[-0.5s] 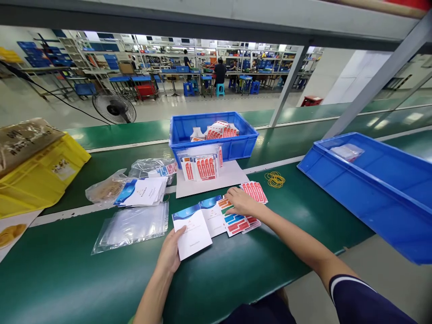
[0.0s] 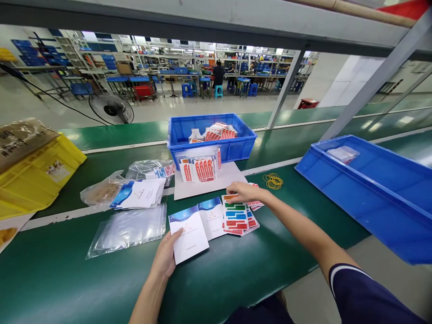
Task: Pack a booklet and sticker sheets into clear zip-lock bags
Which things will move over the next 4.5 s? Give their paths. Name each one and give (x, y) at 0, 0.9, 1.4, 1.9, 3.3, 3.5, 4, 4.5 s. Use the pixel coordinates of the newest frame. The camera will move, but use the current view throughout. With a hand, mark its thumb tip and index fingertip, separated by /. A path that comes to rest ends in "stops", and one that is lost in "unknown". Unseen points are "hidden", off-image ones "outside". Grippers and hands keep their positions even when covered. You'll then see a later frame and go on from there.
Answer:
white and blue booklet: (188, 234) (191, 235) (192, 236) (198, 237) (209, 236) (204, 237) stops
multicolour sticker sheet: (235, 213) (235, 221) (237, 221) (229, 217) (192, 233) (189, 232) stops
left hand: (186, 230)/(186, 225) (188, 231)/(189, 226) (189, 232)/(190, 227) (192, 231)/(194, 228) (191, 232)/(189, 222) (185, 231)/(184, 226) (186, 231)/(185, 229) unknown
right hand: (229, 203)/(231, 198) (229, 211)/(224, 211) (229, 208)/(225, 211) (216, 201)/(212, 204) (207, 208)/(203, 196) (249, 199)/(243, 180) (250, 187)/(250, 180) (251, 185)/(254, 185)

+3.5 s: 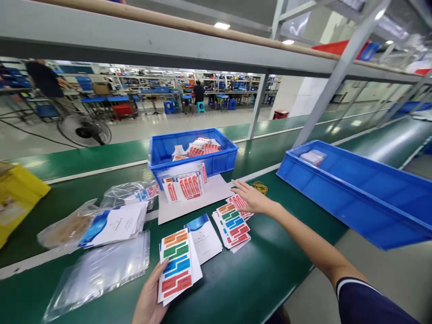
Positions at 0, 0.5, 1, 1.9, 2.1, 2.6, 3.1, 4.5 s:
white and blue booklet: (194, 264) (194, 268) (193, 264) (193, 257) (157, 288) hidden hidden hidden
multicolour sticker sheet: (176, 262) (176, 266) (175, 265) (174, 264) (169, 273) hidden hidden hidden
red sticker sheet: (240, 205) (244, 203) (242, 204) (224, 190) (128, 281) outside outside (176, 292)
clear zip-lock bag: (101, 273) (101, 273) (101, 273) (101, 273) (101, 273) (101, 273) (103, 275) (170, 259)
right hand: (237, 212)/(229, 194) (238, 200)/(238, 192) (239, 197)/(242, 196) (237, 177)/(235, 176) (183, 223)/(179, 223) (176, 284)/(165, 249) (172, 302)/(169, 307) (187, 279)/(187, 291)

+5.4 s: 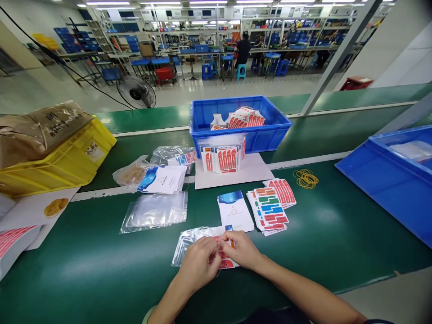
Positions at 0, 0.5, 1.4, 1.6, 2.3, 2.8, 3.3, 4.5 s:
red sticker sheet: (226, 254) (225, 229) (218, 244) (214, 246) (201, 245) (196, 246) (203, 259) (231, 276)
clear zip-lock bag: (194, 243) (176, 237) (179, 245) (180, 241) (190, 245) (189, 247) (206, 259) (230, 272)
left hand: (213, 252)/(212, 261) (184, 235)/(185, 243) (207, 242)/(208, 249) (208, 244)/(208, 252) (211, 248)/(211, 259) (211, 247)/(212, 257) (213, 251)/(212, 241) (219, 249)/(216, 254)
right hand: (224, 241)/(223, 248) (236, 228)/(231, 220) (224, 237)/(219, 237) (223, 244)/(217, 226) (220, 247)/(216, 241) (218, 247)/(215, 242) (219, 258)/(215, 257) (231, 248)/(228, 247)

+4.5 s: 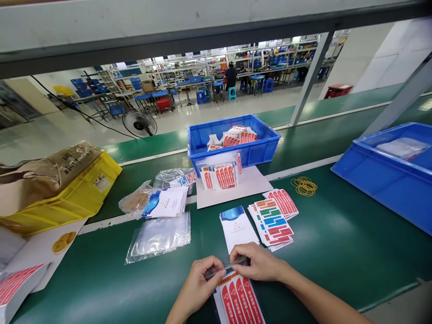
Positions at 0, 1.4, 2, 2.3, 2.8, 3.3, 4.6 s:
red sticker sheet: (239, 300) (232, 301) (236, 289) (220, 199) (217, 179) stops
clear zip-lock bag: (238, 295) (231, 297) (234, 286) (219, 195) (217, 177) stops
white and blue booklet: (238, 229) (238, 229) (238, 229) (238, 229) (238, 229) (238, 229) (219, 252)
left hand: (225, 270)/(223, 277) (221, 273)/(221, 281) (213, 271)/(213, 278) (194, 248)/(194, 241) (199, 246)/(197, 245) (201, 244)/(201, 245) (212, 251)/(205, 241)
right hand: (237, 269)/(234, 267) (233, 268)/(233, 273) (232, 276)/(230, 275) (223, 196)/(227, 196) unknown

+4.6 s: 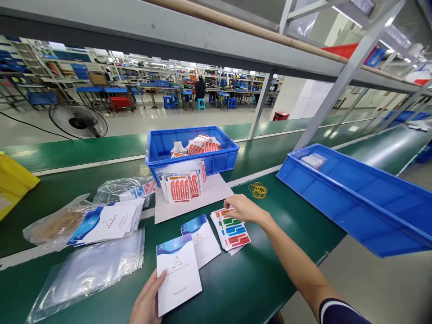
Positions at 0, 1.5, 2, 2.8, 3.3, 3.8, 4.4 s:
white and blue booklet: (178, 273) (176, 273) (175, 270) (178, 271) (164, 285) stops
multicolour sticker sheet: (233, 228) (218, 223) (218, 223) (212, 244) (181, 278) (180, 275) (183, 277)
right hand: (227, 215)/(227, 211) (225, 244)/(216, 222) (217, 235)/(216, 223) (207, 223)/(208, 221) (237, 219)/(228, 197) (247, 216)/(239, 208) (248, 215)/(246, 216)

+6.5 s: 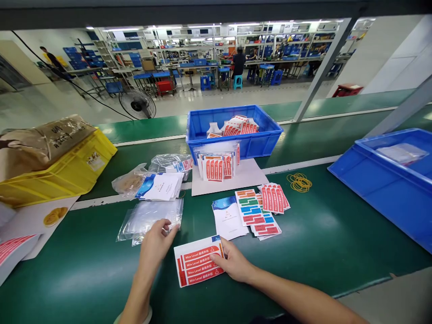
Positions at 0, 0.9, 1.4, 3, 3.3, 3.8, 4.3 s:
red sticker sheet: (200, 261) (208, 262) (209, 260) (231, 273) (245, 275) (252, 284) (251, 284)
clear zip-lock bag: (154, 221) (199, 221) (199, 223) hidden (186, 281) (190, 272) (191, 271)
left hand: (176, 226)/(170, 228) (207, 246)/(205, 249) (212, 250)/(209, 258) unknown
right hand: (210, 258)/(207, 248) (212, 252)/(208, 254) (215, 250)/(211, 257) (234, 270)/(224, 265) (244, 271)/(239, 266) (246, 280)/(241, 278) (248, 280)/(240, 273)

